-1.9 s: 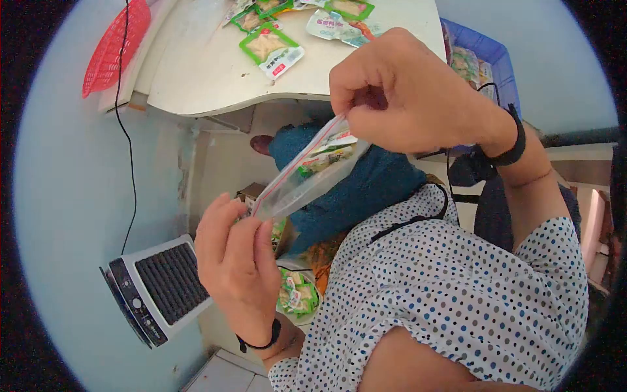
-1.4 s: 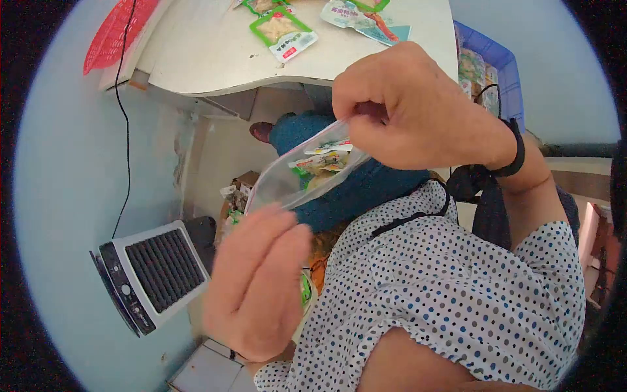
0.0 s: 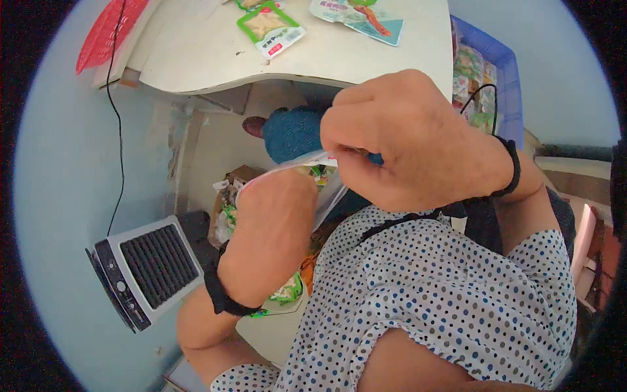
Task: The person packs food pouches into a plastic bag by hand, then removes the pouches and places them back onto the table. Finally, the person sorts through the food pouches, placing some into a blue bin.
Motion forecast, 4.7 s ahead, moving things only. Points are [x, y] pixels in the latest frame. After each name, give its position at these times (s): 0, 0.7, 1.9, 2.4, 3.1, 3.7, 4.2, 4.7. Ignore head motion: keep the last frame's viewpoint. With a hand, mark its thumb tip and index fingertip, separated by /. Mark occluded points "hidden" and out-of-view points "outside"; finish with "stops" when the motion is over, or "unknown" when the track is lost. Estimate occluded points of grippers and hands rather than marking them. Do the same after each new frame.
clear zip bag filled with pouches: [321, 181] [306, 171] [328, 142] [327, 144] [355, 158] [350, 174] [328, 175] [333, 183]
left hand: [298, 200]/[295, 201] [337, 168]/[336, 164] [292, 183]/[284, 175] [267, 181]/[258, 176] [321, 165]/[314, 158] [320, 185]/[319, 182] [300, 144]/[302, 152] [320, 164]/[320, 163]
right hand: [354, 144]/[356, 143] [352, 147]/[358, 143] [370, 101]/[352, 87] [359, 84]/[351, 89] [365, 140]/[355, 132] [359, 187]/[340, 170] [368, 197]/[348, 182] [360, 180]/[333, 151]

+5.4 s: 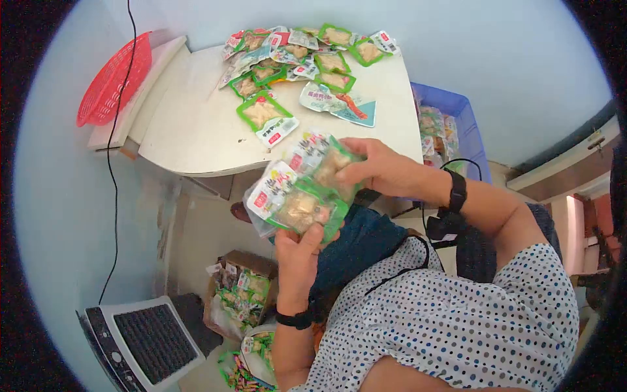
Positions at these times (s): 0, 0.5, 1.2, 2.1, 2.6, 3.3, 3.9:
clear zip bag filled with pouches: [304, 188] [372, 101] [447, 138] [437, 149] [432, 166] [434, 166] [443, 151]
left hand: [322, 222]/[316, 202] [384, 148]/[381, 135] [334, 131]/[331, 129] [337, 136]/[335, 136] [337, 137]/[336, 137] [338, 139]/[336, 139] [335, 142]/[333, 143]
right hand: [338, 182]/[323, 161] [415, 96]/[388, 83] [459, 132]/[447, 126] [430, 146]/[438, 148] [423, 153]/[429, 154] [424, 158]/[430, 158] [435, 130]/[443, 131]

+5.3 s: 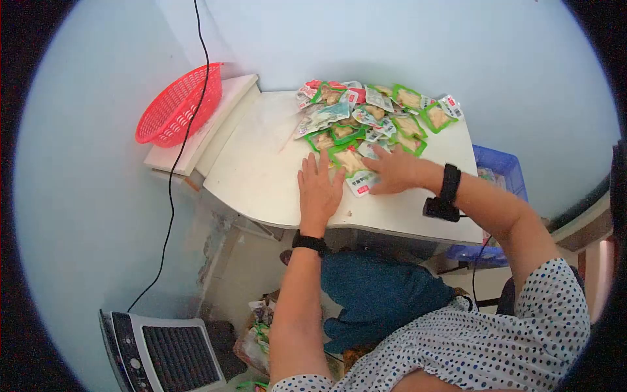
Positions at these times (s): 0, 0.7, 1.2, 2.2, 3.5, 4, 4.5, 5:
clear zip bag with red seal: [289, 127] [290, 121] [348, 100] [347, 164] [355, 181] [352, 176] [344, 171] [338, 166]
white and teal snack pouch: [377, 152] [390, 160] [399, 165] stops
left hand: [341, 172]/[321, 151] [328, 165]/[311, 156] [309, 163]/[301, 156] [265, 179]/[286, 171] [326, 171]/[309, 165] [374, 191]/[369, 189] [364, 185]/[360, 185] [324, 176]/[318, 174]
right hand: [373, 190]/[371, 165] [299, 119]/[299, 113] [367, 81]/[361, 71] [386, 136]/[381, 134] [371, 155]/[379, 162] [370, 155]/[380, 164] [366, 169]/[371, 175] [368, 163]/[371, 158]

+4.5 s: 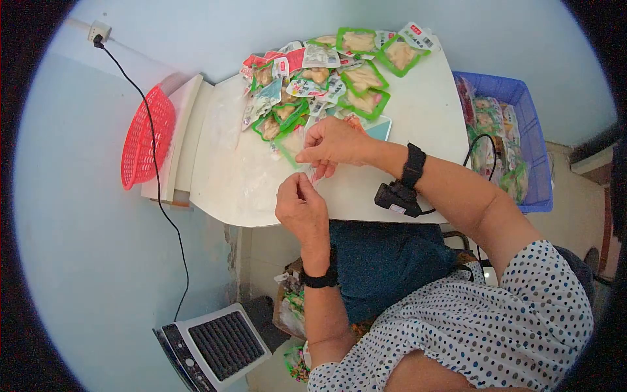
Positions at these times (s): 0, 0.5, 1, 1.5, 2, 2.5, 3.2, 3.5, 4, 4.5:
clear zip bag with red seal: [269, 171] [258, 171] [238, 177] [244, 173] [246, 175] [242, 182] [278, 166] [288, 168] [296, 157] [299, 159]
green-edged food pouch: [294, 149] [294, 149] [300, 149] [296, 166] [309, 178] [313, 144] [293, 171] [284, 182] [278, 190] [279, 188]
left hand: [303, 176]/[301, 176] [241, 190]/[235, 190] [230, 194]/[224, 194] [238, 187]/[234, 188] [246, 187]/[242, 186] [255, 181]/[251, 179] [302, 162]/[297, 159] [308, 163]/[303, 159] [308, 162]/[304, 159] [316, 161]/[313, 160]
right hand: [298, 159]/[312, 161] [302, 150]/[308, 140] [316, 199]/[314, 178] [315, 186]/[299, 170] [322, 185]/[317, 155] [321, 143]/[318, 128] [311, 163]/[297, 159] [318, 179]/[307, 178] [327, 114]/[328, 117] [368, 82]/[378, 71]

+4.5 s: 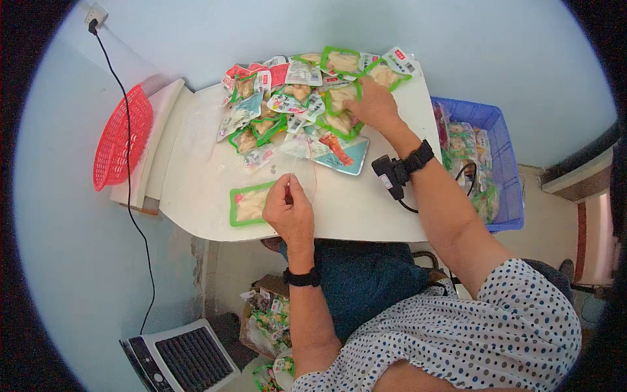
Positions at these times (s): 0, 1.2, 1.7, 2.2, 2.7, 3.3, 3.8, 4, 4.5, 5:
clear zip bag with red seal: [276, 174] [265, 183] [265, 183] [256, 186] [256, 185] [258, 187] [254, 191] [255, 191] [263, 185] [262, 186]
green-edged food pouch: [254, 203] [250, 206] [251, 207] [245, 208] [243, 210] [243, 212] [240, 214] [240, 213] stops
green-edged food pouch: [342, 98] [332, 163] [332, 178] [310, 172] [322, 166] [271, 181] [260, 170] [261, 169] [253, 171] [249, 173]
green-edged food pouch: [339, 122] [339, 122] [339, 122] [339, 122] [339, 122] [339, 122] [339, 122] [339, 122] [339, 122] [324, 107]
left hand: [293, 177]/[290, 176] [287, 181]/[282, 176] [295, 176]/[294, 176] [276, 183]/[280, 185] [277, 183]/[274, 182] [289, 185]/[284, 179] [290, 183]/[283, 176] [291, 183]/[283, 174] [294, 184]/[289, 171] [290, 186]/[283, 172]
right hand: [349, 102]/[359, 92] [310, 130]/[310, 133] [304, 157]/[300, 158] [323, 162]/[322, 157] [326, 148]/[323, 146] [289, 163]/[277, 164] [284, 171]/[268, 154] [291, 169]/[281, 153] [285, 173]/[282, 161] [316, 120]/[330, 112]

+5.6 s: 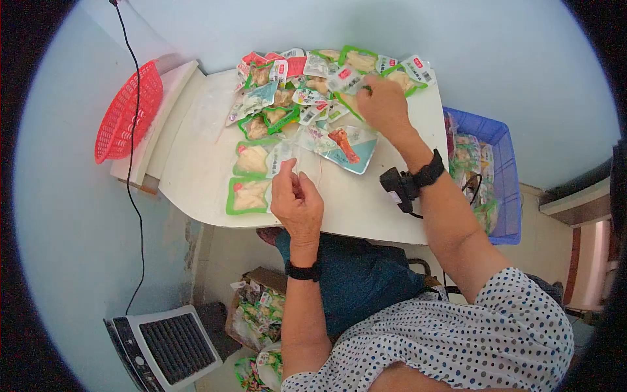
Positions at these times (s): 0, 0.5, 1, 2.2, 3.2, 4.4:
clear zip bag with red seal: [271, 173] [272, 174] [261, 177] [258, 175] [277, 173] [261, 177]
green-edged food pouch: [353, 91] [339, 115] [327, 135] hidden hidden hidden
green-edged food pouch: [407, 76] [407, 76] [407, 76] [407, 76] [396, 83] [369, 93]
right hand: [361, 90]/[367, 91] [353, 102]/[349, 90] [346, 120]/[336, 118] [287, 192]/[287, 192] [376, 103]/[376, 98] [385, 81]/[381, 76]

